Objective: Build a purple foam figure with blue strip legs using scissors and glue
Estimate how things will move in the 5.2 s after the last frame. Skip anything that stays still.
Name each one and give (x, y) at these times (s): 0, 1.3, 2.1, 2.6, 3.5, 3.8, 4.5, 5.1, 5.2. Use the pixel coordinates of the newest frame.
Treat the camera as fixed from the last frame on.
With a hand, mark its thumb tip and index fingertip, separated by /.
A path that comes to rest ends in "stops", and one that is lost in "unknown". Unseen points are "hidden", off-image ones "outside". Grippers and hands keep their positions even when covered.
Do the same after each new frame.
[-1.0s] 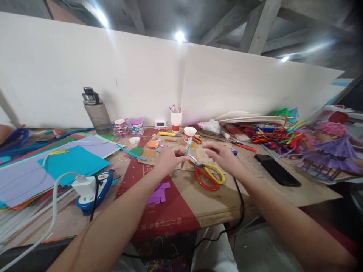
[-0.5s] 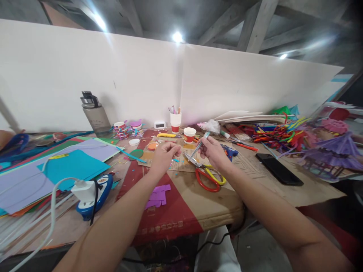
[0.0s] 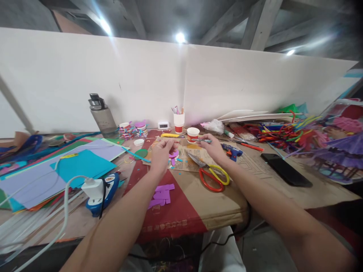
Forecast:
purple foam figure with blue legs: (174, 156) (174, 156) (174, 156) (174, 156) (173, 157) (174, 157) (181, 155) stops
left hand: (175, 140)/(175, 144) (184, 146)/(181, 150) (150, 131)/(154, 138) (158, 136)/(158, 140) (176, 159)/(171, 155) (174, 157)/(173, 151) (177, 154)/(180, 142) (185, 151)/(180, 150) (185, 152)/(181, 152)
right hand: (200, 142)/(200, 140) (186, 147)/(181, 141) (184, 153)/(184, 158) (182, 160)/(183, 165) (186, 156)/(186, 158) (186, 155)/(186, 157) (186, 155)/(188, 147) (184, 151)/(187, 141) (183, 152)/(186, 143)

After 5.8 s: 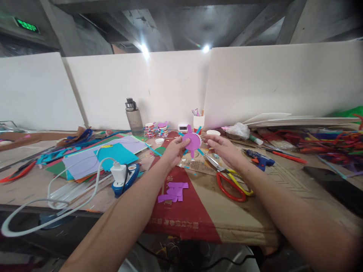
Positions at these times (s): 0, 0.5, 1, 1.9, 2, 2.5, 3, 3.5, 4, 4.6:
purple foam figure with blue legs: (192, 142) (199, 147) (192, 152) (191, 160) stops
white marker: hidden hidden hidden hidden hidden hidden hidden (197, 102) (207, 133) (227, 132)
left hand: (192, 139)/(190, 139) (200, 146)/(199, 144) (196, 151)/(190, 150) (191, 150)/(193, 144) (194, 151)/(195, 145) (197, 153)/(200, 150) (199, 155)/(202, 154) (189, 141)/(191, 141) (204, 143)/(202, 150) (212, 176)/(213, 176)
right hand: (207, 141)/(204, 140) (203, 146)/(207, 146) (206, 140)/(209, 144) (202, 109)/(200, 111) (199, 109)/(197, 110) (196, 110)/(195, 109) (190, 106)/(192, 105) (202, 89)/(202, 89) (206, 125)/(207, 130) (233, 122)/(230, 130)

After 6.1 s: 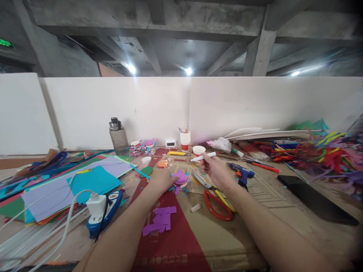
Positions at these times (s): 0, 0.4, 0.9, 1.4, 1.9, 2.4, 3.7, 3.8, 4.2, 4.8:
white marker: (203, 156) (199, 159) (195, 164) (180, 159) (177, 158) (171, 157) (173, 157) (173, 158) (176, 159) (179, 161)
translucent marker cap: (196, 208) (196, 208) (196, 208) (196, 208) (192, 173) (191, 161) (197, 161) (196, 162) (195, 160) (193, 162)
left hand: (178, 176)/(170, 184) (181, 163)/(180, 170) (195, 175)/(197, 172) (185, 161)/(184, 163) (182, 157)/(178, 160) (177, 155)/(172, 156) (181, 157)/(176, 158) (182, 158)/(177, 157) (184, 160)/(180, 158) (188, 163)/(185, 160)
right hand: (201, 154)/(203, 159) (198, 155)/(200, 162) (186, 168)/(192, 172) (195, 201)/(193, 196) (194, 172)/(196, 173) (192, 163)/(196, 162) (196, 161)/(201, 160) (196, 161)/(200, 160) (195, 162)/(200, 160) (194, 162)/(197, 163)

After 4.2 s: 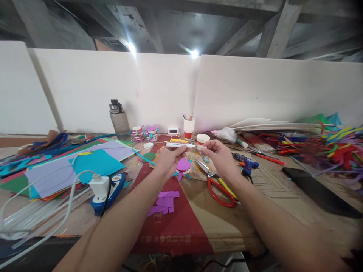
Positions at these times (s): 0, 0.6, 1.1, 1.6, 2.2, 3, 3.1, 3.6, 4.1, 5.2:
white marker: (179, 145) (183, 147) (184, 150) (192, 122) hidden hidden hidden hidden hidden hidden
gray marker: hidden hidden hidden hidden hidden (180, 113) (176, 133) (185, 145) (179, 149) hidden
translucent marker cap: hidden hidden hidden hidden hidden hidden hidden (223, 130) (196, 184) (196, 184)
left hand: (188, 146)/(184, 144) (193, 149)/(189, 146) (191, 155)/(190, 153) (187, 151)/(187, 146) (195, 162)/(199, 161) (177, 143)/(174, 138) (179, 140)/(176, 136) (187, 148)/(188, 155) (183, 140)/(184, 146) (177, 163)/(171, 166)
right hand: (200, 149)/(204, 148) (199, 149)/(201, 150) (190, 154)/(193, 145) (193, 119)/(193, 117) (187, 114)/(183, 109) (183, 100)/(186, 103) (179, 118)/(183, 122) (223, 122)/(224, 128) (188, 170)/(186, 166) (189, 164)/(185, 164)

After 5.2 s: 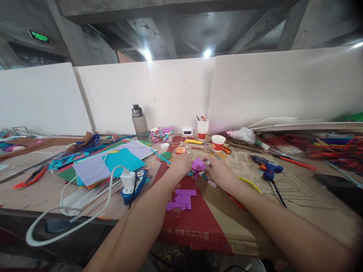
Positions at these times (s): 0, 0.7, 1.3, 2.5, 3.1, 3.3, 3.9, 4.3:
purple foam figure with blue legs: (198, 166) (197, 147) (207, 149) stops
gray marker: hidden (222, 146) (231, 148) (225, 152) stops
left hand: (193, 162)/(188, 165) (196, 148)/(188, 145) (207, 149)/(202, 150) (212, 153)/(209, 154) stops
right hand: (204, 164)/(201, 163) (215, 145)/(213, 138) (218, 146)/(214, 144) (213, 151)/(212, 149) (214, 148)/(214, 148) (215, 147)/(215, 147) (215, 149)/(214, 148) (214, 151)/(213, 150)

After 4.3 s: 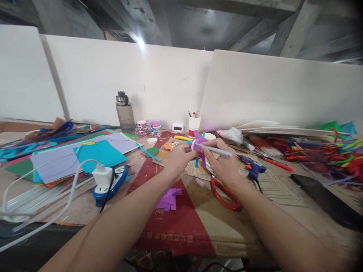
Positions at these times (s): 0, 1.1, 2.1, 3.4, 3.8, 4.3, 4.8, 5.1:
purple foam figure with blue legs: (199, 147) (200, 145) (197, 142) (196, 141) (196, 140) stops
gray marker: (217, 151) (219, 151) (219, 152) (223, 149) (224, 148) (227, 147) (230, 146) (230, 145)
right hand: (204, 149)/(204, 148) (203, 150)/(205, 152) (204, 150)/(206, 153) (207, 147)/(209, 150) (208, 145)/(210, 148) (212, 144)/(213, 146) (214, 142)/(215, 145) (215, 141)/(216, 145)

